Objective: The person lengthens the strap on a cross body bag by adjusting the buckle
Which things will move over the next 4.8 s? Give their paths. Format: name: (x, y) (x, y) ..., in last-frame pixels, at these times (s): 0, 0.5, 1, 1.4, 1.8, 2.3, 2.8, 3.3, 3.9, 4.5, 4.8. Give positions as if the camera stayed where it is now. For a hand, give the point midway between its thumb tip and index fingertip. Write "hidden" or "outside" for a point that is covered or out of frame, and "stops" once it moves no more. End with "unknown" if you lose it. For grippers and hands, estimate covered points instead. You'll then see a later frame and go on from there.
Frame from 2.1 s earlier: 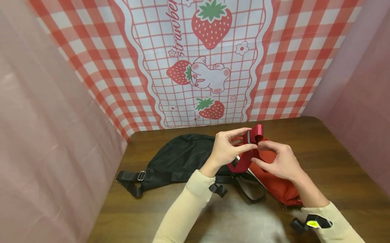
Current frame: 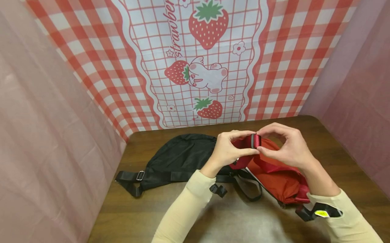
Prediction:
left hand: (258, 141) (261, 143) (261, 142) (260, 141) (252, 133) (249, 129) (250, 132) (257, 140) (257, 139) (259, 139) (253, 133)
right hand: (261, 143) (266, 137) (268, 132) (267, 130) (256, 142) (253, 145) (255, 144) (258, 141) (260, 136) (263, 130) (261, 133)

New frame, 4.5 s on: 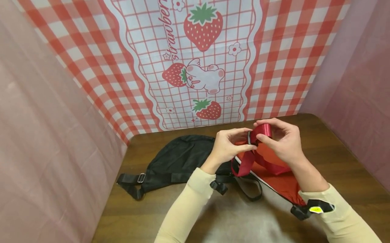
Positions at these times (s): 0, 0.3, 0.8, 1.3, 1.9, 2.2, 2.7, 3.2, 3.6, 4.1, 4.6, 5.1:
left hand: (256, 138) (250, 132) (245, 128) (250, 131) (249, 128) (250, 131) (250, 135) (252, 138) (252, 137) (252, 137) (254, 137) (250, 133)
right hand: (260, 129) (258, 132) (253, 141) (251, 141) (253, 148) (251, 145) (255, 137) (257, 136) (254, 132) (252, 129) (254, 126) (251, 139)

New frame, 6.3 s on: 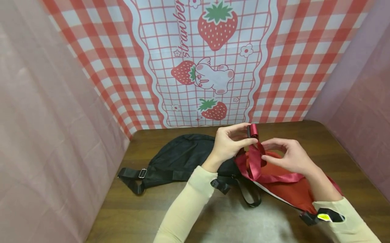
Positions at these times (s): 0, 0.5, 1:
red cross body bag with strap: (277, 175) (279, 177) (289, 178)
left hand: (256, 133) (257, 134) (266, 153)
right hand: (263, 151) (270, 150) (287, 137)

